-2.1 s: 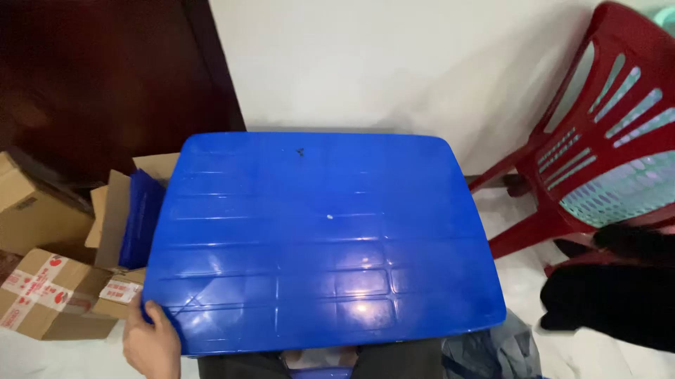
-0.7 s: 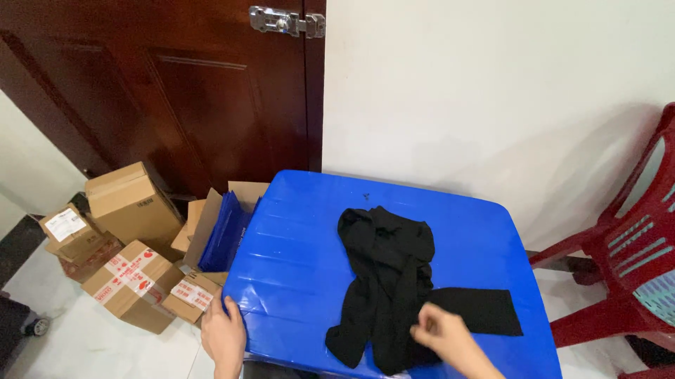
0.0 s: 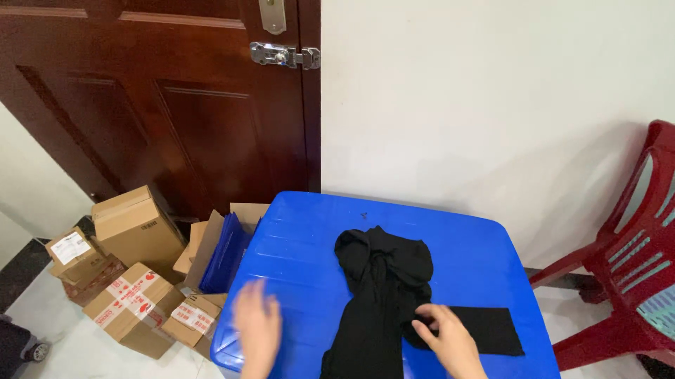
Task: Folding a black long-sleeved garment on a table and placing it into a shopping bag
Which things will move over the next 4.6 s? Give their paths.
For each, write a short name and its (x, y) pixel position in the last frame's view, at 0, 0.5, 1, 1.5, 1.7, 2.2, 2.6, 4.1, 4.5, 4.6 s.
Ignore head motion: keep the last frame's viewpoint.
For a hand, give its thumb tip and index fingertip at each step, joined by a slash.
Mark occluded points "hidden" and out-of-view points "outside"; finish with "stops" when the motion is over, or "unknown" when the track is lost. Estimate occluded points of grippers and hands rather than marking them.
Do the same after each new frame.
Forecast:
black long-sleeved shirt: (382, 300) (381, 289) (366, 284) (366, 297) (366, 288) (368, 309) (365, 308) (364, 316) (363, 319) (362, 322)
left hand: (272, 298)/(262, 278) (341, 237)/(339, 236) (265, 210)/(268, 205) (306, 243)/(294, 216) (292, 243)/(293, 215) (296, 273)/(298, 264) (309, 283)/(309, 274) (360, 359)/(360, 348) unknown
right hand: (412, 326)/(416, 314) (509, 280)/(506, 270) (589, 255)/(587, 243) (450, 275)/(452, 258) (461, 272)/(462, 264) (449, 294)/(447, 289) (439, 293)/(437, 286) unknown

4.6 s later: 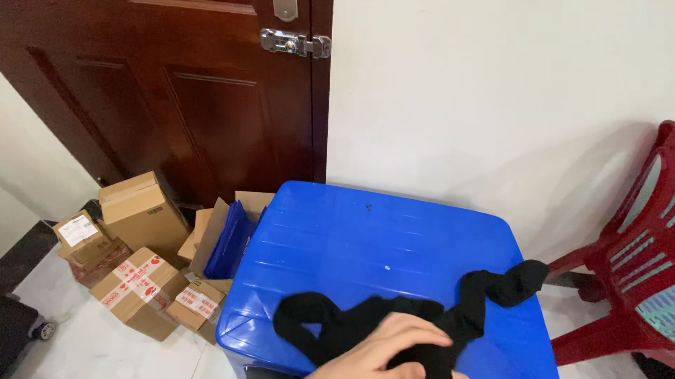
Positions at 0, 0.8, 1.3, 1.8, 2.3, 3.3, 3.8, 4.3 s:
black long-sleeved shirt: (364, 321) (498, 358) outside (446, 337) (388, 268) (386, 254) (378, 256) (383, 275)
left hand: (422, 368)/(447, 349) (320, 263)/(346, 253) outside/(345, 344) (303, 295)/(291, 288) (331, 203)/(332, 190) (317, 182)/(316, 180) (297, 234)/(286, 225) (259, 251)/(262, 241)

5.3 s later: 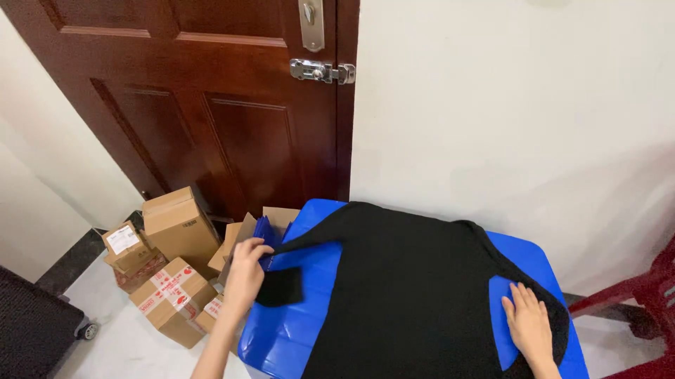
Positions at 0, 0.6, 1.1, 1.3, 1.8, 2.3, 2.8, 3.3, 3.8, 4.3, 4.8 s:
black long-sleeved shirt: (411, 300) (413, 294) (409, 275) (410, 279) (408, 280) (420, 284) (409, 296) (408, 303) (412, 313) (410, 318) (410, 319)
left hand: (252, 268)/(273, 253) (359, 261)/(364, 252) (346, 214)/(339, 209) (341, 212)/(338, 212) (336, 206)/(335, 202) (389, 260)/(385, 239) (381, 286)/(376, 263) (393, 336)/(388, 307) (305, 376)/(305, 355) outside outside/(296, 377)
right hand: (503, 301)/(511, 284) (508, 267)/(510, 261) (477, 236)/(482, 238) (488, 234)/(493, 237) (495, 234)/(497, 234) (459, 273)/(477, 256) (430, 296)/(446, 277) (419, 335)/(434, 309) outside outside outside

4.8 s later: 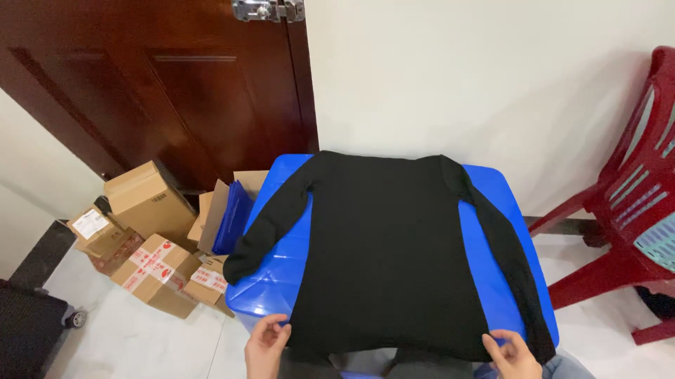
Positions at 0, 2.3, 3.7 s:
left hand: (288, 327)/(285, 318) (462, 319)/(461, 309) (354, 251)/(357, 243)
right hand: (488, 338)/(493, 338) (509, 210)/(507, 209) (456, 200)/(451, 195)

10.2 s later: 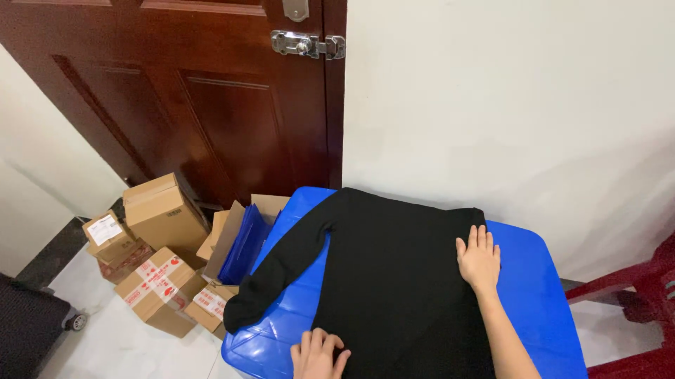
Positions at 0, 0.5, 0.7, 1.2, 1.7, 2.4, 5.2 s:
left hand: (349, 355)/(341, 347) (338, 349)/(330, 351) (338, 357)/(325, 361) unknown
right hand: (459, 239)/(475, 227) (459, 239)/(474, 226) (459, 240)/(475, 227) (460, 239)/(475, 227) (460, 240)/(475, 227) (459, 240)/(474, 227) (357, 351)/(371, 311)

